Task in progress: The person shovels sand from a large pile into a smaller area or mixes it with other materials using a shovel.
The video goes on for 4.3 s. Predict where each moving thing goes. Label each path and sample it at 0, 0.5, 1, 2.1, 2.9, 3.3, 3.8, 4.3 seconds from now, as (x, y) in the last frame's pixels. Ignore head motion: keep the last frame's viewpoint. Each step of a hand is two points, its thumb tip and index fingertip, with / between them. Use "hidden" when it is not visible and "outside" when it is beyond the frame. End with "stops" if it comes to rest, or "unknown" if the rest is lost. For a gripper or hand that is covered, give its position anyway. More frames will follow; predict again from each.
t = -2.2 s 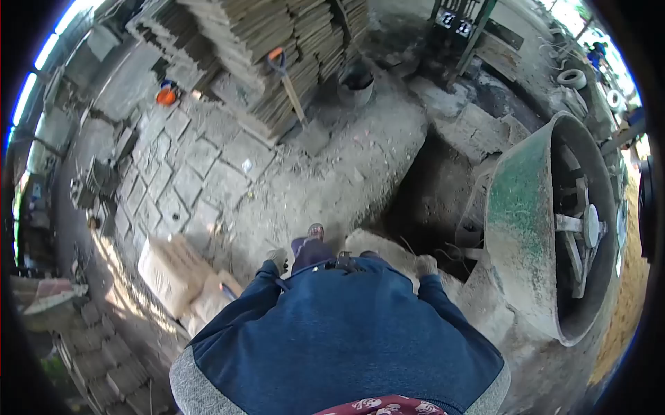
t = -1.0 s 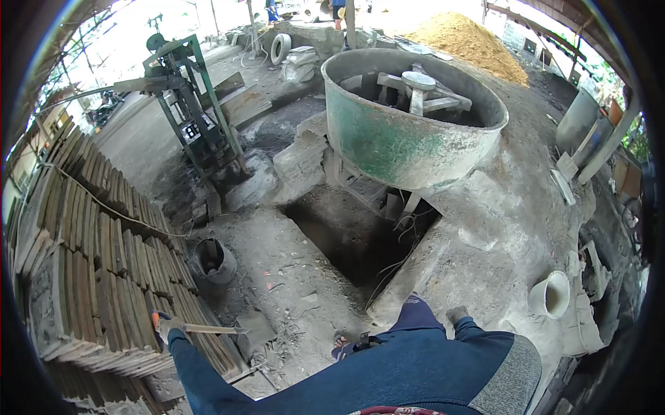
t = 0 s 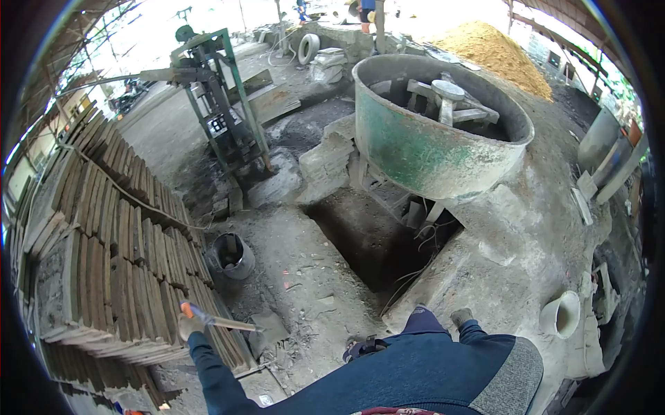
shovel with orange and blue handle: (231, 324) (288, 321) (477, 282) (473, 305) (553, 276) (604, 174) (584, 109) (586, 98)
left hand: (196, 314)/(186, 315) (288, 291)/(286, 289) (360, 281)/(377, 252) (379, 305)/(378, 303) (573, 240)/(567, 238) (590, 195)/(589, 191) (577, 114)/(575, 113) (585, 80)/(584, 82)
right hand: (452, 318)/(453, 317) (453, 329)/(452, 330) (468, 344)/(468, 343) (510, 292)/(510, 292) (520, 306)/(517, 307) (588, 199)/(582, 198) (570, 237)/(570, 240) (572, 239)/(571, 244)

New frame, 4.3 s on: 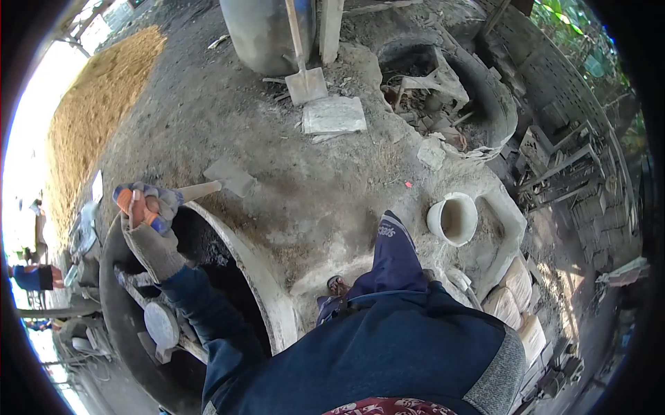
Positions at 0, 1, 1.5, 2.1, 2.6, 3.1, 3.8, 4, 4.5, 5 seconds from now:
shovel with orange and blue handle: (197, 191) (217, 65) (150, 58) (114, 67) (117, 53) (112, 56) (85, 47) (89, 51) (103, 51) (100, 51)
left hand: (136, 193)/(141, 191) (156, 62)/(151, 65) (110, 73)/(116, 78) (85, 84)/(92, 86) (92, 64)/(97, 66) (103, 61)/(106, 63) (78, 49)/(80, 52) (78, 58)/(80, 60) (98, 54)/(98, 55) (87, 57)/(88, 59)
right hand: (418, 276)/(422, 277) (402, 136)/(404, 138) (287, 110)/(289, 112) (274, 57)/(277, 57) (243, 38)/(245, 40) (199, 36)/(200, 36) (178, 26)/(178, 29) (197, 36)/(200, 36) (178, 19)/(177, 20) (153, 30)/(156, 32)

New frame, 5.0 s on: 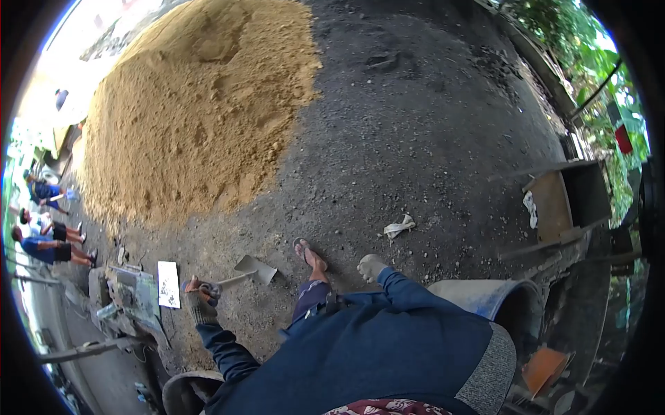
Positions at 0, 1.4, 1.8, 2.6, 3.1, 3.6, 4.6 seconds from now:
shovel with orange and blue handle: (232, 281) (255, 116) (247, 144) (258, 191) (243, 129) (260, 172) (250, 104)
left hand: (191, 277)/(196, 284) (227, 113)/(234, 119) (227, 209)/(238, 201) (266, 228)/(274, 218) (251, 175)/(258, 169) (263, 226)/(272, 217) (254, 148)/(260, 140)
right hand: (357, 269)/(358, 271) (262, 119)/(264, 127) (248, 135)/(250, 137) (259, 197)/(260, 198) (242, 127)/(241, 129) (261, 176)/(260, 177) (251, 105)/(251, 108)

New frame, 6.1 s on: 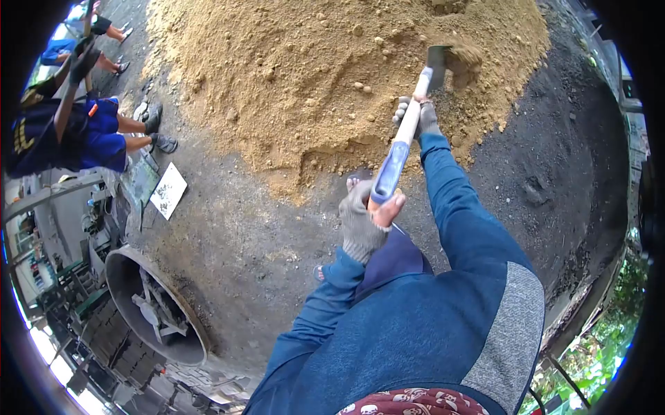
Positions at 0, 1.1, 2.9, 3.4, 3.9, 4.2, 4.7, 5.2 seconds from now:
shovel with orange and blue handle: (412, 112) (397, 142) (293, 230) (282, 211) (318, 151) (289, 175) (300, 291) (289, 231)
left hand: (391, 199)/(376, 197) (332, 212)/(343, 214) (277, 314)/(283, 311) (262, 300)/(271, 297) (284, 220)/(284, 221) (272, 268)/(275, 270) (294, 360)/(304, 359) (269, 302)/(281, 303)
right hand: (413, 97)/(407, 100) (400, 131)/(396, 132) (291, 216)/(293, 217) (282, 213)/(281, 215) (339, 120)/(336, 126) (308, 143)/(308, 147) (296, 284)/(295, 287) (289, 220)/(288, 222)

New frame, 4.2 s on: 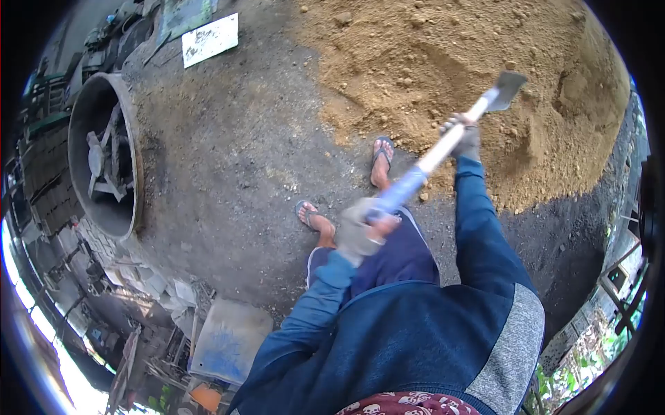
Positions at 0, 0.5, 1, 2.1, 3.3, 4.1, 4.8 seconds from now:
shovel with orange and blue handle: (451, 137) (300, 232) (341, 168) (318, 216) (454, 188) (407, 192) (461, 257)
left hand: (385, 218)/(377, 219) (257, 306)/(271, 311) (276, 231)/(290, 240) (256, 282)/(269, 284) (378, 252)/(382, 249) (346, 236)/(350, 246) (408, 318)/(412, 317)
right hand: (459, 118)/(453, 120) (297, 222)/(295, 224) (342, 155)/(339, 156) (316, 206)/(313, 209) (448, 171)/(445, 171) (397, 182)/(395, 183) (458, 230)/(456, 228)

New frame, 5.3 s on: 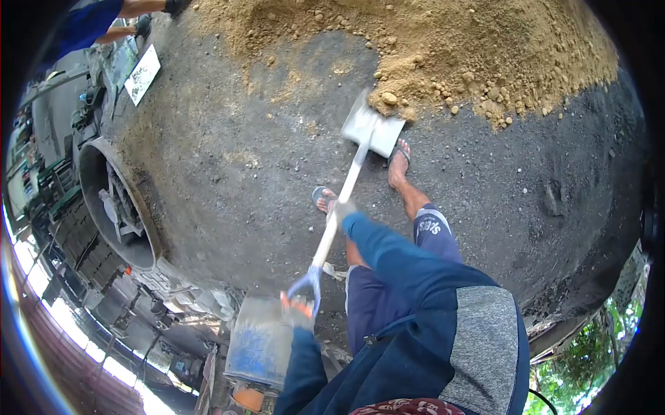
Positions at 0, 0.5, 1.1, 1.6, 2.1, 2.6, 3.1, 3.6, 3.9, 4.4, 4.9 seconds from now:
shovel with orange and blue handle: (339, 210) (434, 147) (385, 189) (441, 150) (557, 152) (571, 230) (415, 182) (536, 163) (419, 174) (534, 160) (471, 182)
left hand: (281, 297)/(291, 304) (347, 232)/(357, 241) (305, 293)/(325, 306) (364, 225)/(383, 242) (526, 248)/(515, 254) (452, 271)/(446, 269) (338, 245)/(348, 261) (439, 174)/(444, 190) (340, 234)/(356, 251) (448, 172)/(453, 187) (412, 235)/(410, 250)
right hand: (334, 198)/(332, 202) (434, 130)/(430, 130) (368, 179)/(364, 179) (421, 137)/(416, 143) (520, 123)/(515, 124) (549, 207)/(548, 207) (388, 183)/(387, 183) (517, 157)/(517, 160) (388, 174)/(389, 177) (515, 154)/(514, 153) (439, 173)/(436, 175)

